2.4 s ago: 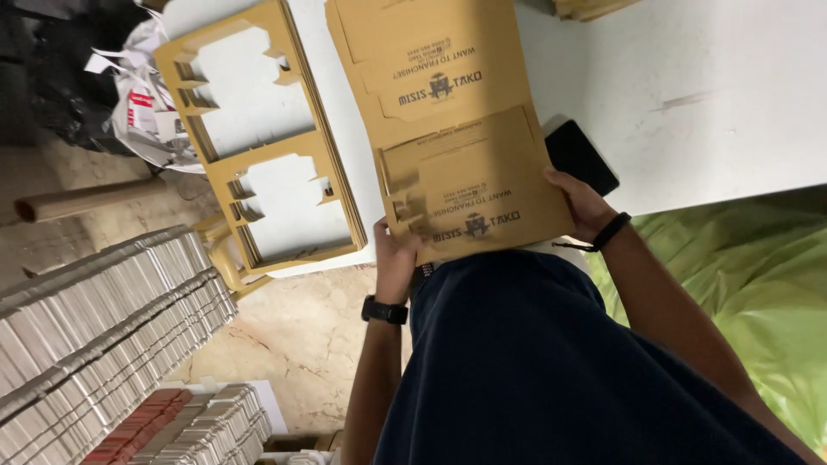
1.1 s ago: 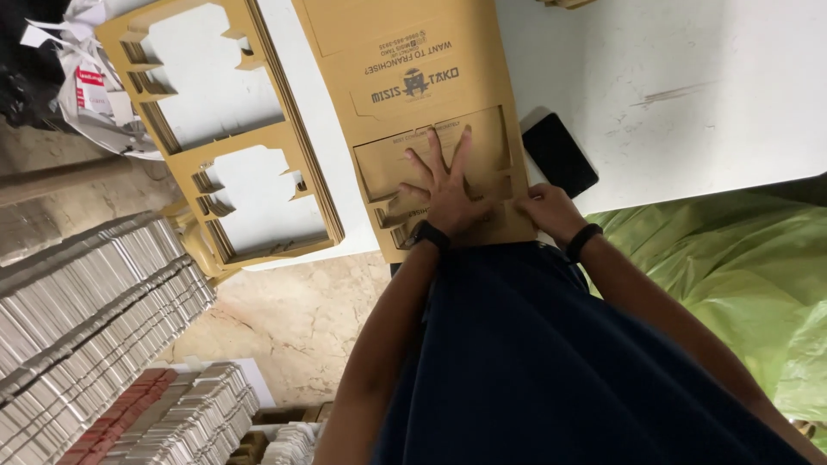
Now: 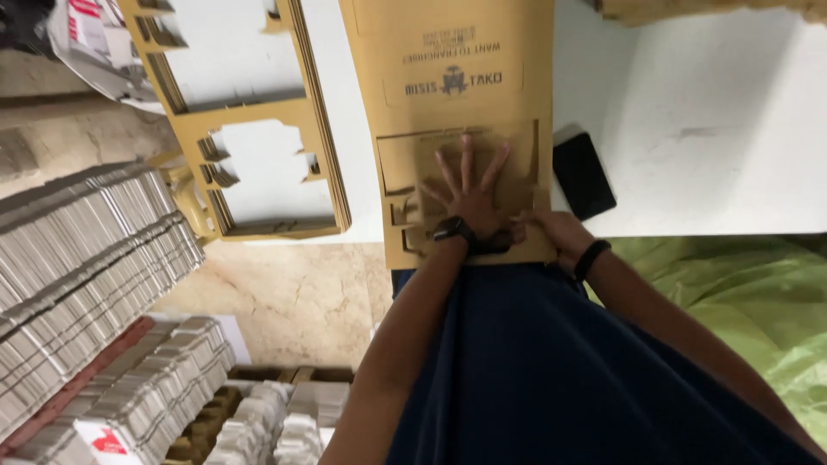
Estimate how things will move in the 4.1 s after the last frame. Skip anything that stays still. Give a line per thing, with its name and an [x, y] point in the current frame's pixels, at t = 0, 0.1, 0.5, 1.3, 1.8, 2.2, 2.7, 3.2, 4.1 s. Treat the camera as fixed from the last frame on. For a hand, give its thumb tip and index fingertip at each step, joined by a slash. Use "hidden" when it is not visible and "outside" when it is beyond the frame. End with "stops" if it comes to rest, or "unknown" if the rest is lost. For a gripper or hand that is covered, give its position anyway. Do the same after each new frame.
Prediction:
brown die-cut cardboard sheets with frame border: [457, 116] [453, 117] [451, 120] [453, 117] [454, 115] [449, 119] [464, 146] [478, 159] [459, 169]
printed brown cardboard box blanks: [461, 187] [458, 187] [452, 197] [450, 198] [449, 200] [447, 213] [482, 219] [492, 226] [548, 359]
left hand: [506, 216]/[506, 139] [508, 216]/[500, 142] [510, 204]/[478, 135] [498, 194]/[477, 134] [510, 196]/[476, 134] [499, 226]/[495, 197] [478, 256]/[473, 241] [482, 262]/[479, 243] [481, 239]/[479, 228]
right hand: [517, 209]/[522, 216] [528, 207]/[539, 205] [511, 201]/[536, 214] [512, 180]/[524, 205] [536, 171]/[546, 200] [538, 168]/[525, 187] [510, 243]/[514, 237] [468, 237]/[503, 230] [569, 310]/[586, 300]

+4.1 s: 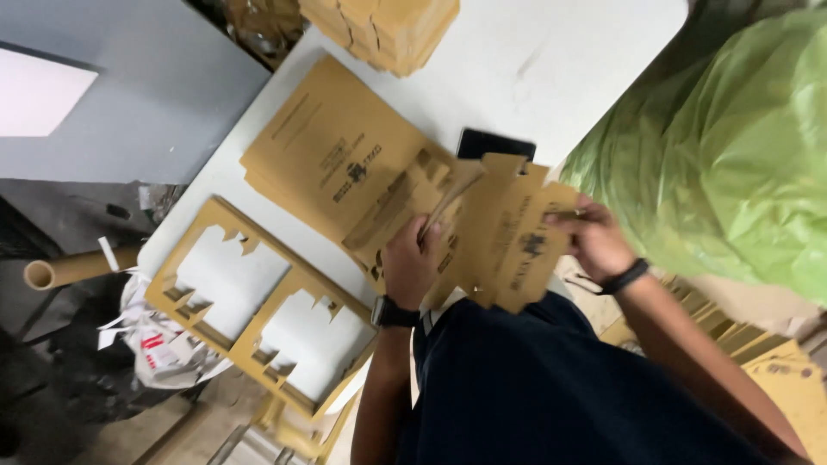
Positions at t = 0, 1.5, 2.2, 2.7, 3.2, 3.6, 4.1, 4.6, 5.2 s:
brown die-cut cardboard sheets with frame border: [381, 200] [251, 116] [516, 185] [372, 206] [379, 200] [377, 200] [367, 197] [373, 195] [365, 203]
printed brown cardboard box blanks: [514, 235] outside outside outside hidden hidden hidden hidden hidden
left hand: [433, 224]/[433, 223] [169, 149]/[215, 179] [292, 92]/[292, 67] [326, 233]/[314, 226] [410, 294]/[412, 295] [417, 286]/[410, 292] [405, 291]/[408, 300] [419, 315]/[426, 301] [420, 319]/[436, 308]
right hand: [549, 216]/[554, 200] [526, 116]/[521, 101] [529, 207]/[533, 194] [462, 212]/[470, 202] [468, 208]/[476, 196] [414, 301]/[435, 291] [425, 290]/[439, 275] [451, 261]/[465, 255] [438, 296]/[461, 268]

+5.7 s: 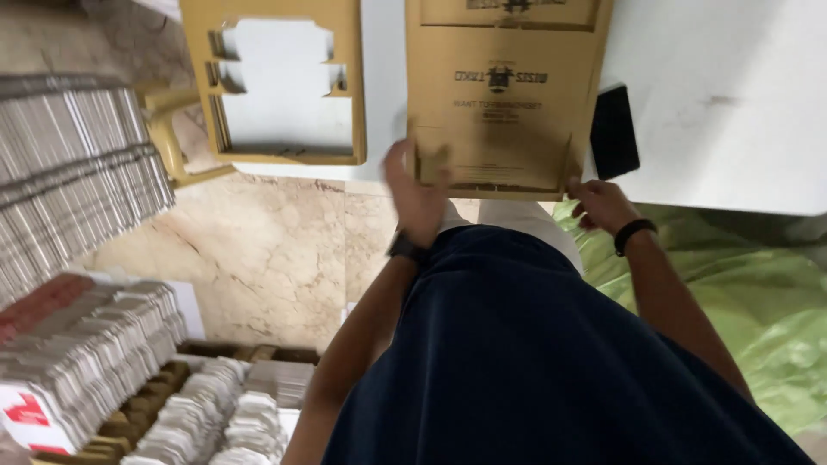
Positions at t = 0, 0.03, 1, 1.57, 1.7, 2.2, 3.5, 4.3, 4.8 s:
brown die-cut cardboard sheets with frame border: [507, 45] [505, 47] [511, 46] [506, 33] [502, 40] [506, 19] [502, 34] [499, 41] [499, 32]
left hand: [452, 156]/[416, 133] [478, 143]/[446, 113] [444, 94]/[416, 63] [431, 70]/[417, 69] [447, 86]/[428, 73] [444, 66]/[431, 62] [433, 130]/[423, 116] [439, 121]/[415, 113] [432, 94]/[411, 82]
right hand: [570, 175]/[571, 194] [569, 178]/[570, 197] [572, 190]/[576, 184] [448, 87]/[453, 106] [468, 112]/[472, 118] [453, 96]/[456, 104] [432, 96]/[447, 118] [444, 143]/[458, 156] [434, 74]/[442, 119]

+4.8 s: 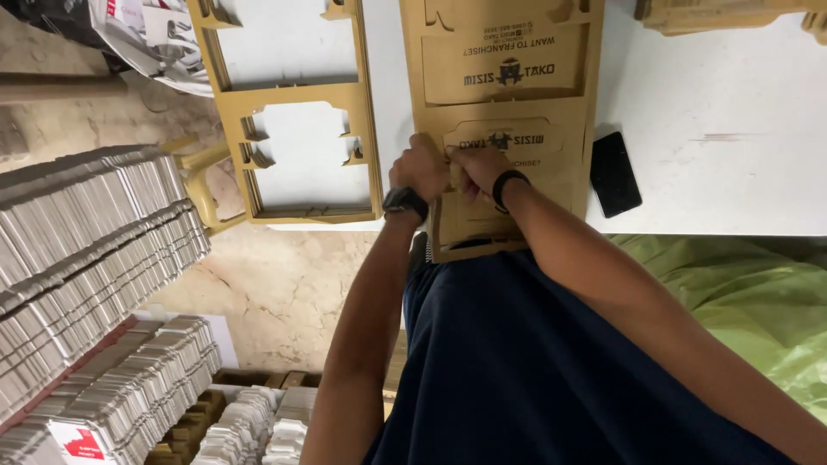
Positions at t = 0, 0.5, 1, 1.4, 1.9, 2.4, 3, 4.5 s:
left hand: [447, 165]/[427, 155] [465, 167]/[449, 147] [434, 172]/[421, 156] [517, 153]/[460, 114] [572, 141]/[493, 89] [548, 135]/[484, 90] [573, 166]/[494, 109] [526, 144]/[501, 108]
right hand: [448, 152]/[458, 189] [460, 174]/[466, 169] [558, 147]/[579, 140] [570, 140]/[576, 142] [563, 133]/[575, 142] [563, 141]/[589, 151] [566, 181]/[579, 170] [566, 183]/[568, 177]

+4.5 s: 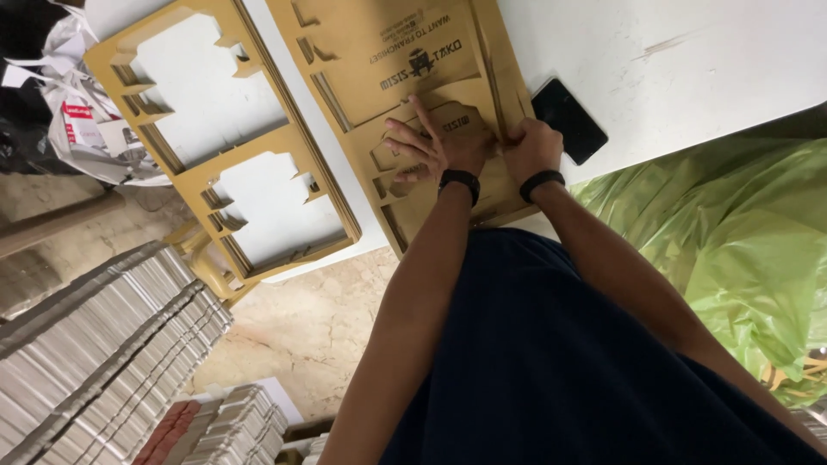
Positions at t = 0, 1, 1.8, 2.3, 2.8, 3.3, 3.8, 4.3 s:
left hand: [455, 119]/[409, 94] [494, 164]/[460, 102] [483, 139]/[427, 90] [468, 119]/[412, 97] [473, 116]/[411, 97] [473, 112]/[407, 99] [465, 119]/[405, 96] [386, 148]/[349, 115]
right hand: [512, 142]/[512, 136] [515, 180]/[531, 175] [511, 126]/[513, 143] [485, 107]/[507, 108] [489, 93]/[491, 116] [498, 99]/[497, 123] [500, 90]/[509, 112] [501, 91]/[499, 112]

